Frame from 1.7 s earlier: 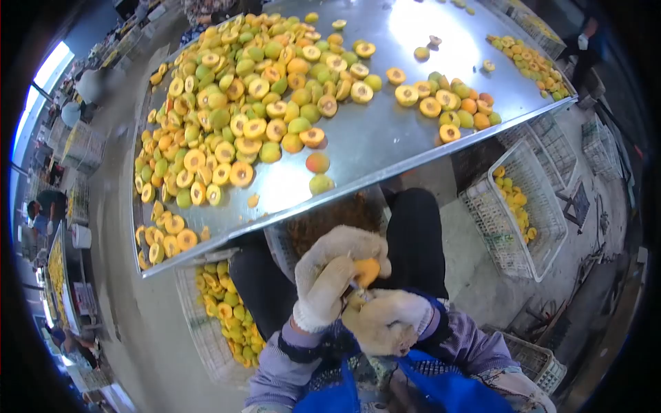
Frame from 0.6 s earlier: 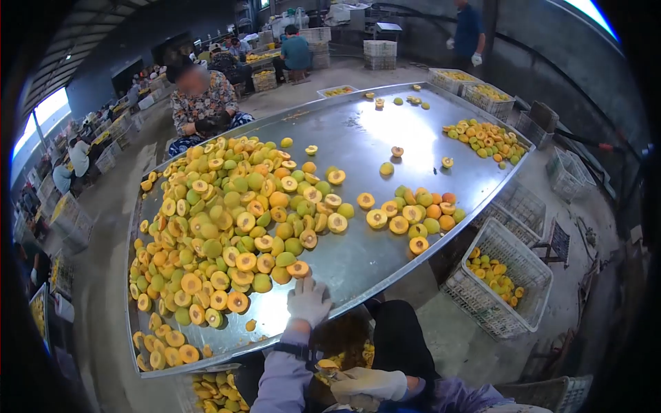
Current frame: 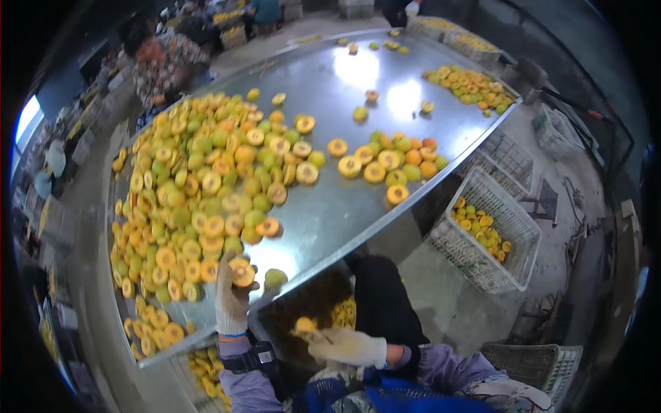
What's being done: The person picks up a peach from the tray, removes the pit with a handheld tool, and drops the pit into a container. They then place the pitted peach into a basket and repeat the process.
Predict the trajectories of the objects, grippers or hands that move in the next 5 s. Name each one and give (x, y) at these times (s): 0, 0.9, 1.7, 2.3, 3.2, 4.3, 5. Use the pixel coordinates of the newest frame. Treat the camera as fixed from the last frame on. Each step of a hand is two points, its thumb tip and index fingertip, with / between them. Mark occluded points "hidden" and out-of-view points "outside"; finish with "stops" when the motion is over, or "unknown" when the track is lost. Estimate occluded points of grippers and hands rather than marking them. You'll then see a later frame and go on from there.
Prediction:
metal pitting tool: (310, 331) (315, 336) (313, 343) (304, 343) (302, 359) (322, 368) (331, 377)
red-blushed peach half: (241, 272) (285, 334) (301, 344) (289, 347) (283, 357) hidden hidden
left hand: (230, 267)/(235, 251) (306, 335)/(289, 313) (309, 346)/(298, 327) (283, 350)/(278, 333) (257, 344)/(284, 328) (306, 355)/(313, 338) (329, 356)/(336, 340)
right hand: (311, 348)/(323, 357) (317, 356)/(318, 348) (315, 355)/(323, 345) (312, 355)/(323, 347) (307, 377)/(312, 371) (325, 393)/(336, 400) (331, 398)/(335, 396)

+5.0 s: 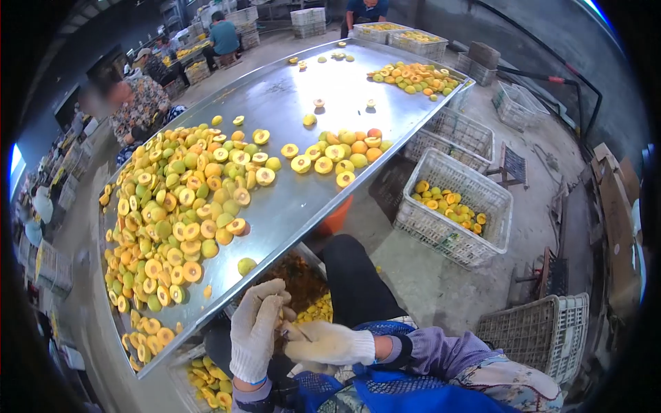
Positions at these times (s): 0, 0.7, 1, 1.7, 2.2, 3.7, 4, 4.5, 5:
red-blushed peach half: hidden (285, 323) (272, 308) (259, 315) (258, 314) (258, 324) (257, 320) (249, 310) hidden
left hand: (272, 300)/(281, 289) (278, 312)/(285, 304) (255, 296)/(276, 291) (235, 311)/(256, 295) (247, 314)/(253, 296) (221, 306)/(266, 300) (235, 308)/(263, 298) (244, 297)/(253, 286) (256, 300)/(258, 289)
right hand: (286, 351)/(295, 356) (294, 361)/(305, 366) (284, 343)/(290, 346) (279, 342)/(282, 336) (273, 345)/(279, 350) (285, 347)/(281, 338) (284, 349)/(280, 339) (275, 341)/(285, 344) (279, 348)/(290, 355)

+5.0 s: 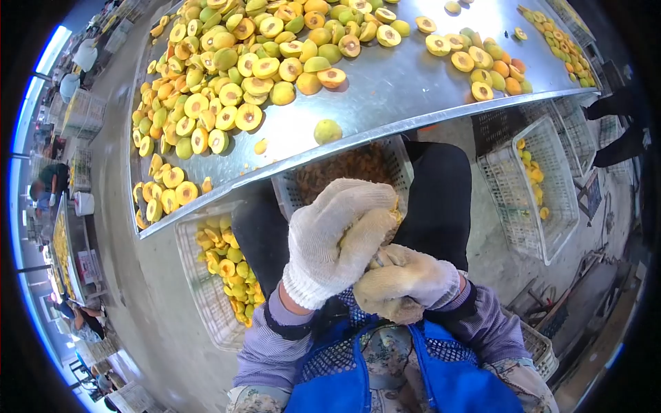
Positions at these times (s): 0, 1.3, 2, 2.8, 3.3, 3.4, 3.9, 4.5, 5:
metal pitting tool: hidden (323, 234) (344, 210) (358, 202) (362, 228) (359, 230) (356, 233) (347, 224) (352, 242)
yellow-green peach half: (327, 131) (327, 131) (333, 132) (310, 162) (352, 193) (346, 194) (343, 194) (336, 209) (352, 208)
left hand: (375, 219)/(382, 199) (266, 175)/(308, 177) (339, 132)/(325, 120) (327, 155)/(316, 141) (357, 182)/(346, 164) (354, 186)/(346, 169) (353, 188)/(339, 171) (297, 187)/(334, 171) (336, 198)/(351, 172)
right hand: (363, 289)/(368, 298) (328, 270)/(328, 279) (346, 233)/(356, 232) (359, 221)/(370, 215) (352, 244)/(366, 234) (351, 248)/(365, 239) (350, 246)/(365, 239) (347, 248)/(354, 244) (351, 260)/(356, 262)

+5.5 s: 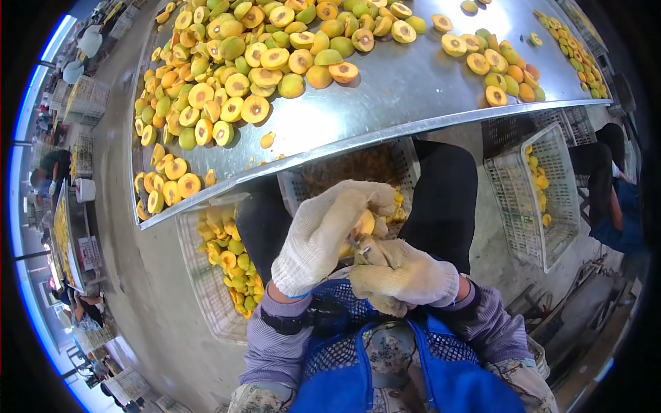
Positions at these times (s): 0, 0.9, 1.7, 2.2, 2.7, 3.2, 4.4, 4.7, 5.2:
metal pitting tool: (362, 248) (367, 251) (383, 245) (400, 261) (397, 255) (395, 260) (352, 251) (345, 249) (335, 172)
yellow-green peach half: (362, 223) (362, 213) (374, 214) (390, 226) (407, 238) (369, 229) (271, 245) (256, 247) hidden
white plastic basket of pitted peaches: (222, 268) (222, 268) (222, 268) (222, 268) (222, 268) (222, 268) (222, 268) (222, 268) (251, 260)
left hand: (360, 201)/(381, 193) (378, 212)/(392, 187) (387, 205)/(393, 187) (411, 217)/(416, 202) (400, 227)/(420, 213) (397, 228)/(414, 215) (315, 240)/(319, 225) (262, 251)/(246, 226) (277, 329)/(271, 331)
right hand: (355, 276)/(364, 289) (356, 276)/(363, 277) (376, 274)/(380, 297) (388, 276)/(390, 299) (391, 281)/(398, 301) (393, 277)/(392, 300) (336, 270)/(341, 267) (337, 267)/(345, 266) (337, 192)/(345, 196)

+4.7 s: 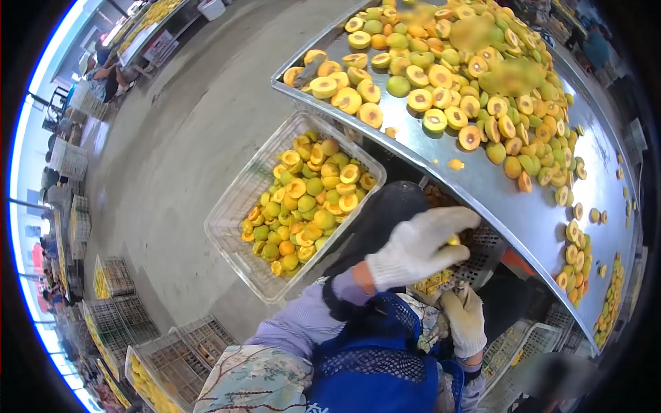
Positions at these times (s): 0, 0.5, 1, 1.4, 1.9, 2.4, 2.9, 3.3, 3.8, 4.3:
metal pitting tool: (462, 290) (487, 237) (498, 208) (498, 209) (511, 220) (523, 230) (521, 231) (519, 232) (521, 231) (525, 259)
white plastic basket of pitted peaches: (296, 204) (299, 204) (301, 202) (294, 205) (481, 258) stops
large yellow peach half: (469, 137) (469, 137) (469, 137) (469, 137) (469, 137) (469, 137) (469, 137) (469, 137) (469, 137) (513, 210)
red-edged peach half: (525, 182) (525, 182) (525, 182) (525, 182) (525, 182) (525, 182) (525, 182) (505, 216) stops
golden peach half: (512, 167) (512, 167) (512, 167) (512, 167) (512, 167) (512, 167) (512, 167) (492, 195) (486, 200) (486, 200)
green peach half: (526, 164) (526, 164) (526, 164) (526, 164) (526, 164) (526, 164) (524, 166) (506, 205) (514, 214) (514, 214)
yellow peach half with pit: hidden hidden hidden hidden hidden hidden hidden (511, 156) (520, 195) (520, 195)
left hand: (456, 248)/(462, 221) (260, 274)/(250, 269) (267, 278)/(266, 280) (249, 251)/(238, 252) (535, 305)/(544, 279) (563, 299)/(572, 280) (535, 160)/(531, 136) (521, 181)/(512, 167) (494, 171)/(487, 154) (531, 218)/(527, 199)
right hand: (445, 296)/(445, 300) (474, 248)/(474, 255) (488, 207)/(486, 215) (484, 211)/(484, 220) (492, 232)/(490, 239) (510, 236)/(506, 243) (512, 235)/(506, 243) (509, 236)/(506, 245) (513, 236)/(507, 244) (521, 268)/(509, 269)

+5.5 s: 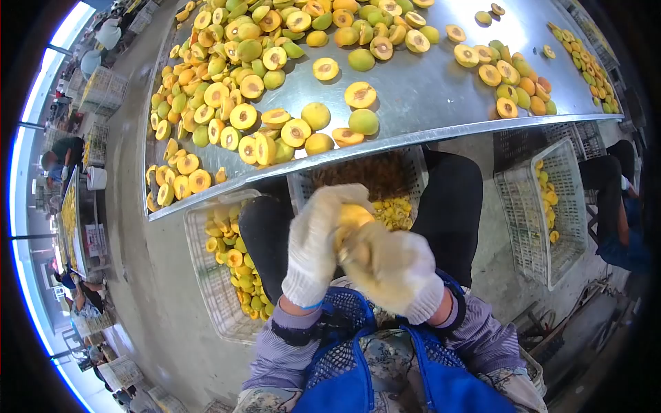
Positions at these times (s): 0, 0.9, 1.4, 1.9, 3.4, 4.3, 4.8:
metal pitting tool: (344, 249) (354, 244) (371, 253) (384, 264) hidden (367, 258) (353, 275)
large yellow peach half: (352, 220) (351, 228) (346, 227) (356, 233) (363, 228) (372, 238) (360, 240)
left hand: (326, 196)/(357, 192) (334, 212)/(355, 194) (359, 227)/(351, 190) (387, 243)/(378, 201) (373, 224)/(374, 191) (356, 218)/(379, 201) (322, 197)/(374, 202)
right hand: (345, 263)/(351, 240) (347, 275)/(349, 257) (360, 280)/(367, 293) (368, 296)/(363, 312) (363, 276)/(356, 301) (357, 289)/(350, 303) (354, 322)/(350, 331)

